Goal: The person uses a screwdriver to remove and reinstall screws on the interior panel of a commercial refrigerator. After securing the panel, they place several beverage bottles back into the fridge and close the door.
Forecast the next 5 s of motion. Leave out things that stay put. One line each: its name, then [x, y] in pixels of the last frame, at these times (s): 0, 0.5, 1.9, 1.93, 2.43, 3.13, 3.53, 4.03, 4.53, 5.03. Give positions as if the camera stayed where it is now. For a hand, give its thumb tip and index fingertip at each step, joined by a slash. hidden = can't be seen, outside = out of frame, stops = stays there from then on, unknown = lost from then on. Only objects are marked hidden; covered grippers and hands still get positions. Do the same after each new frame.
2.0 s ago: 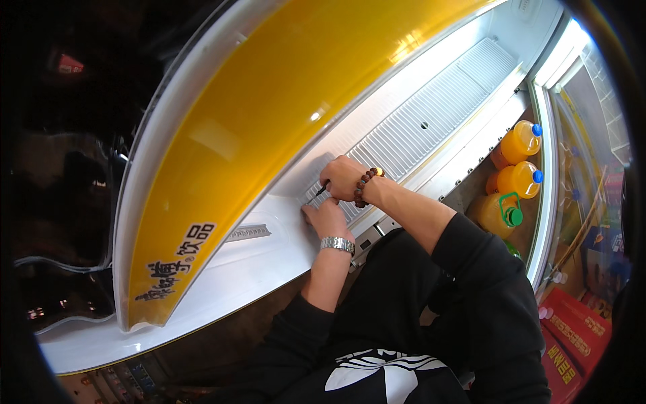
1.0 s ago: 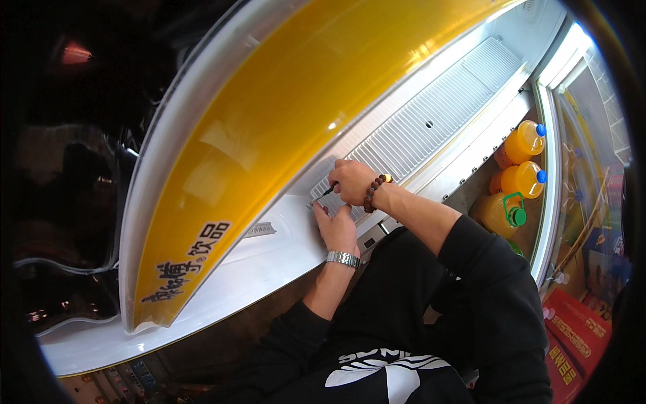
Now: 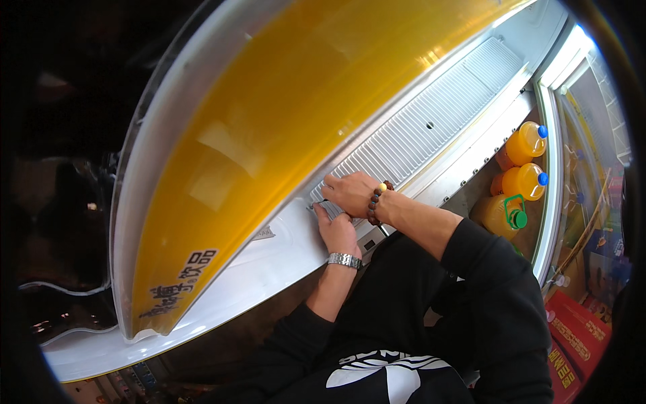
left hand: [348, 214]/[319, 203] [348, 219]/[327, 204] [356, 218]/[365, 218] [355, 218]/[364, 218] [354, 217]/[366, 217] [352, 218]/[361, 219] [353, 217]/[366, 217] [352, 220]/[361, 220] [353, 217]/[366, 216] [351, 221]/[358, 219]
right hand: [341, 204]/[334, 194] [339, 196]/[335, 191] [330, 191]/[336, 193] [330, 192]/[336, 190] [330, 189]/[327, 188] [335, 195]/[333, 185] [336, 187]/[331, 185] [334, 192]/[333, 184] [331, 184]/[328, 183] [332, 192]/[333, 181]

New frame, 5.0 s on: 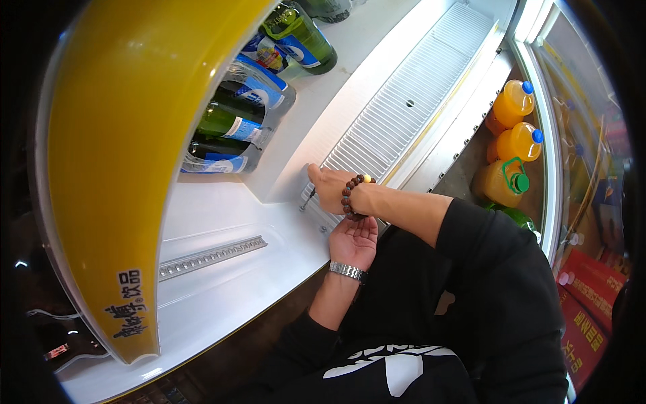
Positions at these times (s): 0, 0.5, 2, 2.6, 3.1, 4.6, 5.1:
small black-handled screwdriver: [312, 193] [312, 192] [310, 193] [308, 198] [308, 194] [390, 118] [432, 134]
left hand: [348, 215]/[355, 213] [348, 212]/[361, 210] [347, 214]/[356, 212] [346, 212]/[359, 210] [348, 214]/[356, 211] [345, 206]/[364, 206] [420, 121]/[440, 120]
right hand: [324, 190]/[322, 179] [323, 184]/[320, 183] [324, 185]/[317, 179] [317, 184]/[323, 188] [316, 184]/[314, 180] [397, 111]/[401, 126] [506, 85]/[506, 90]

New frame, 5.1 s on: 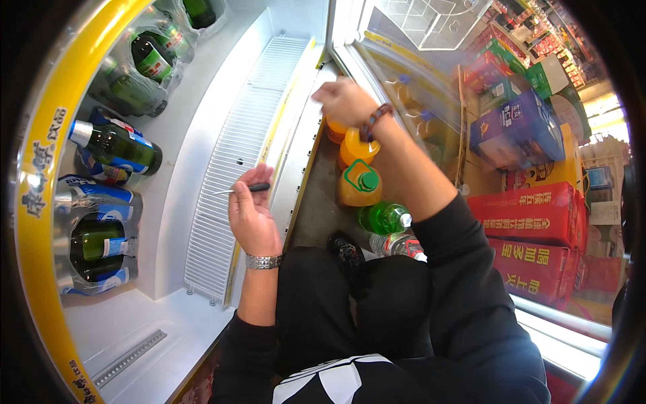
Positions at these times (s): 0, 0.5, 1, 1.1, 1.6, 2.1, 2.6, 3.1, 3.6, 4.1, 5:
small black-handled screwdriver: [252, 188] [322, 168] [280, 107] [282, 109] [284, 101] [339, 84] [345, 84] [343, 54] outside outside hidden
orange soda bottle with blue cap: [336, 126] [336, 126] [336, 126] [336, 126] [336, 126] [336, 126] [347, 109] [351, 93] [332, 20] [283, 17] [281, 13]
left hand: [237, 183]/[257, 171] [336, 157]/[333, 158] [283, 114]/[272, 108] [282, 117]/[273, 114] [280, 111]/[274, 108] [352, 95]/[331, 85] [349, 92]/[338, 85] [357, 62]/[340, 57] outside outside outside
right hand: [315, 102]/[321, 106] [361, 90]/[368, 94] [436, 179]/[430, 183] [442, 179]/[435, 185] [474, 217]/[465, 217] [483, 322]/[485, 315] [483, 318]/[486, 313] [485, 313]/[487, 309] [483, 309]/[484, 308] [479, 311]/[480, 308] [479, 314]/[482, 309]

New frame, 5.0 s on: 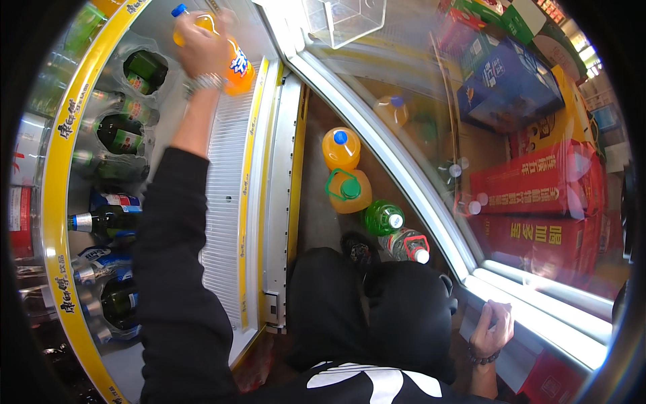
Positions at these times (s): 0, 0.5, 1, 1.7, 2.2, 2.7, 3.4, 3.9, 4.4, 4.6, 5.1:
orange soda bottle with blue cap: [341, 148] [346, 151] [311, 109] [212, 82] [200, 91] [202, 97] [196, 90] stops
juice jug with green cap and handle: [349, 191] [349, 191] [349, 191] [349, 191] [349, 191] [349, 191] [355, 191] [330, 197] [333, 195] [324, 183] [198, 145]
left hand: [234, 22]/[206, 25] [349, 142]/[337, 132] [297, 81]/[286, 73] [185, 38]/[169, 43] [164, 47]/[150, 61] [192, 62]/[179, 67] [357, 190]/[343, 177] [322, 200]/[325, 184] [335, 191]/[326, 178] [317, 171]/[302, 158] [172, 110]/[146, 110]

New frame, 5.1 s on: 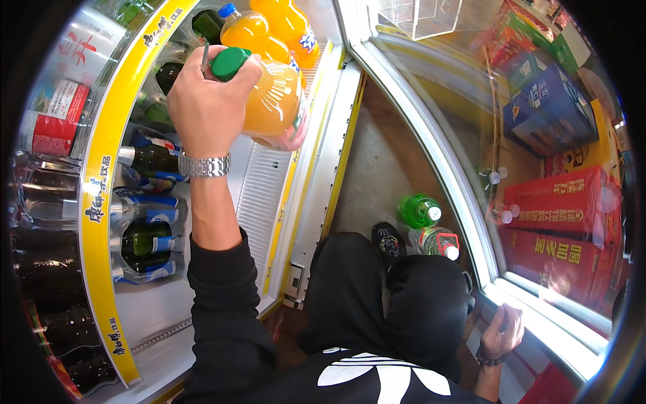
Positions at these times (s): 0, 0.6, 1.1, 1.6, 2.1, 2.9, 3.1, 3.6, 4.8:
small black-handled screwdriver: [205, 57] [185, 63] [340, 147] [441, 224] [400, 221] [188, 193] [187, 183] hidden hidden
juice jug with green cap and handle: [266, 101] [246, 103] [254, 100] [251, 93] stops
green soda bottle with white cap: [418, 211] [418, 211] [418, 211] [416, 206] [400, 202] [223, 162] [223, 155] [235, 143] [235, 142]
clear water bottle with red handle: [435, 242] [435, 242] [435, 242] [443, 251] [436, 241] [431, 236] [429, 235] [372, 211] [215, 202]
left hand: [254, 59]/[225, 56] [224, 60]/[207, 62] [222, 75]/[199, 83] [440, 230]/[434, 211] [409, 220]/[400, 209] [200, 175]/[190, 160] [199, 166]/[190, 151] [202, 153]/[197, 133] [207, 255]/[222, 248]
right hand: [504, 309]/[506, 305] [499, 316]/[500, 311] [496, 317]/[496, 314] [446, 272]/[457, 251] [440, 262]/[449, 256] [446, 262]/[453, 250] [444, 259]/[451, 248] [395, 252]/[412, 241] [160, 226]/[189, 221]

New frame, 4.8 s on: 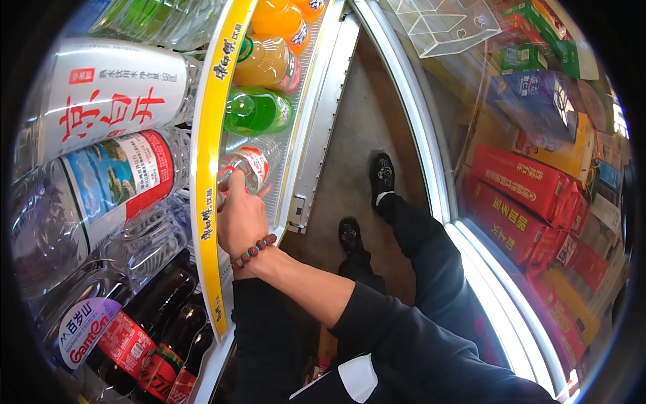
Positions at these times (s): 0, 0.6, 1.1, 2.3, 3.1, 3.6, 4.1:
small black-handled screwdriver: hidden hidden [338, 302] outside hidden hidden hidden
clear water bottle with red handle: [249, 168] [258, 158] [249, 173] hidden hidden hidden hidden
left hand: [225, 203]/[236, 192] [230, 172]/[239, 163] [353, 262]/[370, 264] [356, 401]/[336, 395] outside/[553, 399] [560, 355]/[574, 337] [575, 334]/[583, 321]
right hand: [203, 199]/[227, 187] [333, 259]/[329, 257] [472, 387]/[475, 385] [450, 378]/[451, 367] [444, 364]/[439, 361] [467, 361]/[462, 358] [445, 363]/[445, 363]

